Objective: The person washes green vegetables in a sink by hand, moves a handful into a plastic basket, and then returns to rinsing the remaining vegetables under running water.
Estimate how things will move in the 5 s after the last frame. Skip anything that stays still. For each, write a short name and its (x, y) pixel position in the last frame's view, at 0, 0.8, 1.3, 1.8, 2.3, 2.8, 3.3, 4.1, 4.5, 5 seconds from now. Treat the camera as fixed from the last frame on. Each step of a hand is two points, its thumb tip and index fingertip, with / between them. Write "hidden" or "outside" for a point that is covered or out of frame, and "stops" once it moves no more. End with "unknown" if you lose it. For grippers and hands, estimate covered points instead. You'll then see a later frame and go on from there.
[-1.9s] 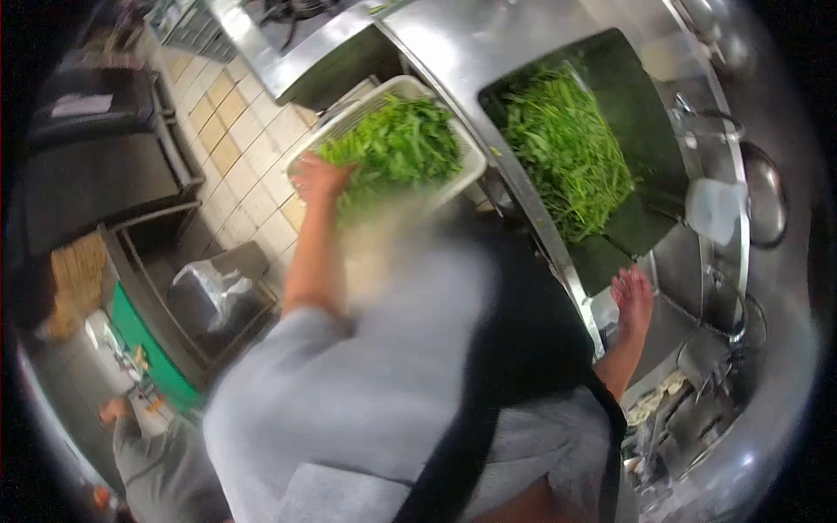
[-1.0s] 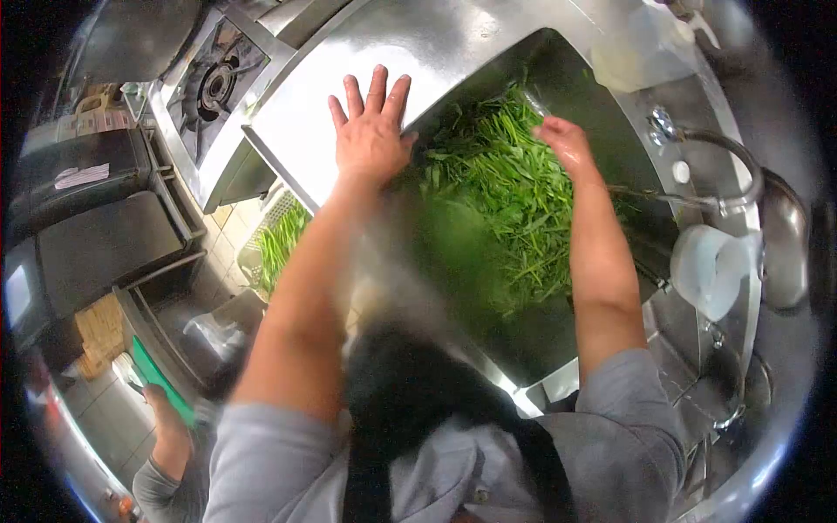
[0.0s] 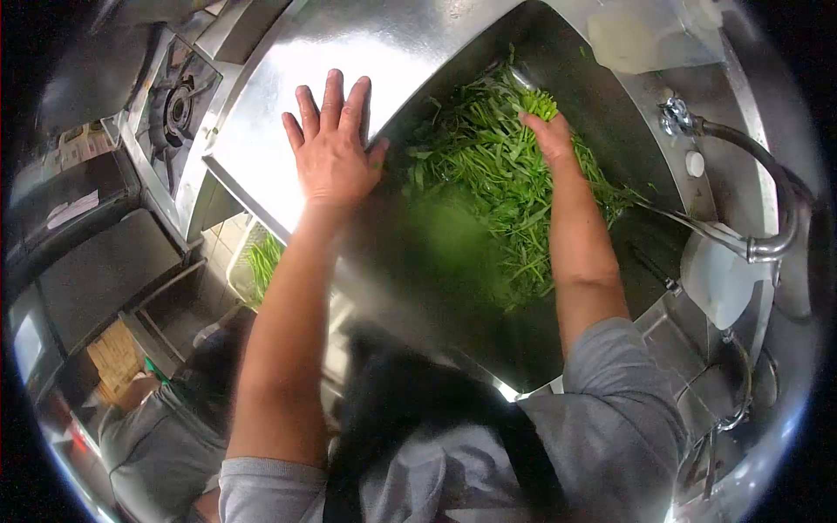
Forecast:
bunch of long-stemmed leafy greens: (528, 120) (558, 159) (616, 241) (620, 200) (629, 211) (627, 226) (608, 221) (622, 285) (638, 296) (635, 323)
left hand: (377, 135)/(366, 76) (517, 147)/(541, 117) (493, 145)/(489, 136) (605, 184)/(618, 142) (633, 191)/(622, 160) (654, 202)/(648, 191) (646, 176)/(642, 156) (645, 248)/(642, 177) (636, 260)/(649, 213) (621, 231)/(624, 197)
right hand: (524, 111)/(533, 105) (546, 154)/(567, 156) (619, 238)/(625, 222) (648, 211)/(650, 193) (624, 271)/(674, 241) (600, 274)/(651, 240) (606, 273)/(617, 244) (622, 329)/(635, 289) (634, 343)/(651, 296) (631, 359)/(650, 316)

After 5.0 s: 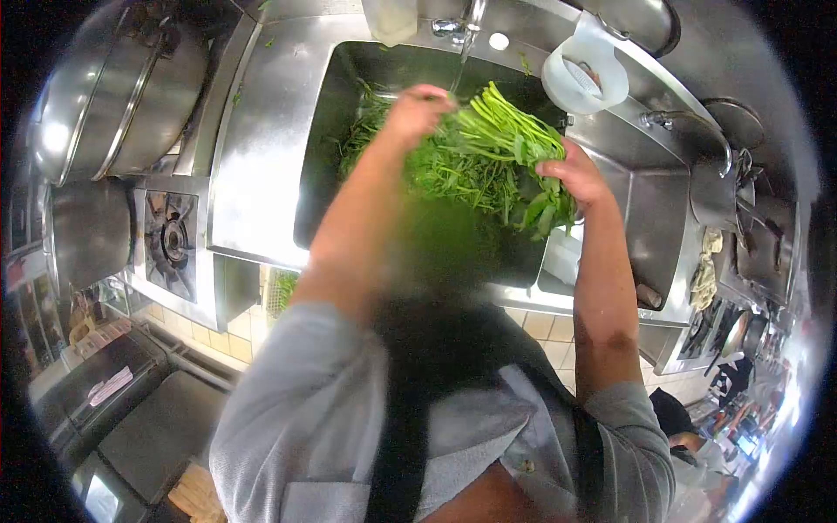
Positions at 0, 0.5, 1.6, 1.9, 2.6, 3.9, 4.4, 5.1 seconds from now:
bunch of long-stemmed leafy greens: (521, 144) (568, 167) (446, 116) (431, 114) (440, 107) (454, 112) (453, 114) (461, 121)
left hand: (460, 109)/(453, 94) (468, 76)/(466, 65) (455, 77)/(452, 67) (427, 71)/(417, 63) (451, 63)/(444, 55) (472, 64)/(466, 60) (465, 60)/(459, 57) (475, 65)/(470, 66)
right hand: (540, 164)/(532, 134) (582, 193)/(579, 162) (465, 117)/(476, 89) (449, 83)/(453, 78) (455, 71)/(454, 69) (477, 69)/(474, 75) (464, 82)/(466, 79) (482, 73)/(473, 77)

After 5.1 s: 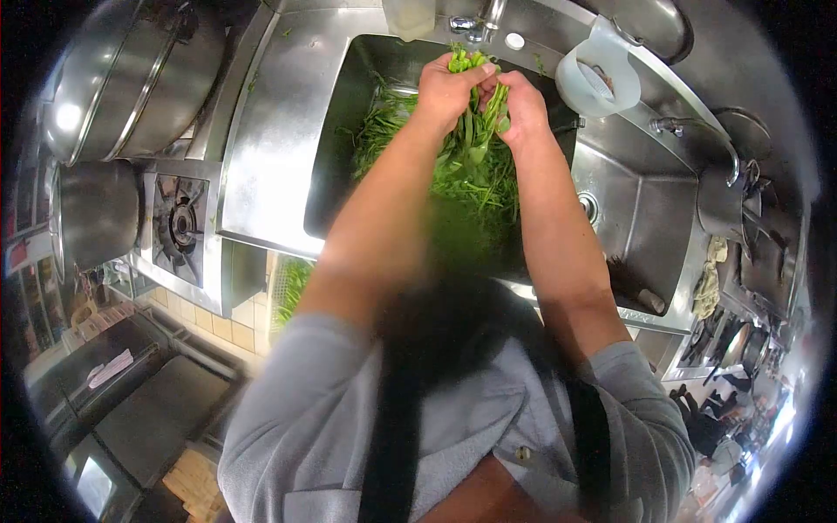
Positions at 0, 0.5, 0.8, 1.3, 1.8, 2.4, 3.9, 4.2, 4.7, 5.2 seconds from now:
left hand: (492, 63)/(487, 64) (478, 59)/(464, 55) (482, 68)/(472, 62) (475, 59)/(472, 56) (460, 64)/(451, 60) (476, 69)/(470, 66) (474, 82)/(473, 75) (470, 74)/(467, 69) (446, 75)/(442, 72) (466, 74)/(458, 72)
right hand: (498, 72)/(489, 75) (480, 96)/(481, 93) (495, 80)/(487, 82) (497, 88)/(492, 86) (559, 63)/(550, 59) (495, 79)/(493, 77) (494, 95)/(491, 84) (495, 97)/(492, 82) (548, 68)/(540, 64) (489, 77)/(493, 72)

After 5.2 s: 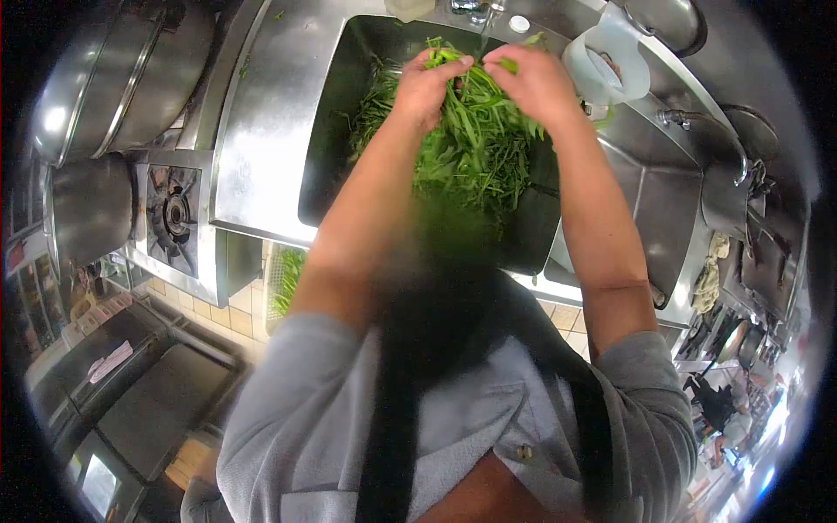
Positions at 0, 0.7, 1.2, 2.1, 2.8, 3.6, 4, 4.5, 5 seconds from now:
bunch of long-stemmed leafy greens: (479, 107) (479, 118) (460, 126) (475, 127) (469, 118) (466, 107) (471, 107) (470, 103) (484, 114)
left hand: (469, 57)/(460, 54) (485, 58)/(474, 57) (465, 72)/(424, 70) (445, 69)/(451, 74) (436, 65)/(433, 65) (460, 34)/(460, 34) (435, 41)/(437, 42) (423, 38)/(426, 41) (468, 51)/(463, 48)
right hand: (494, 60)/(498, 55) (498, 61)/(503, 58) (520, 61)/(528, 58) (517, 44)/(514, 43) (507, 29)/(504, 29) (482, 71)/(482, 66) (539, 52)/(529, 48) (505, 66)/(504, 64) (496, 86)/(495, 88)

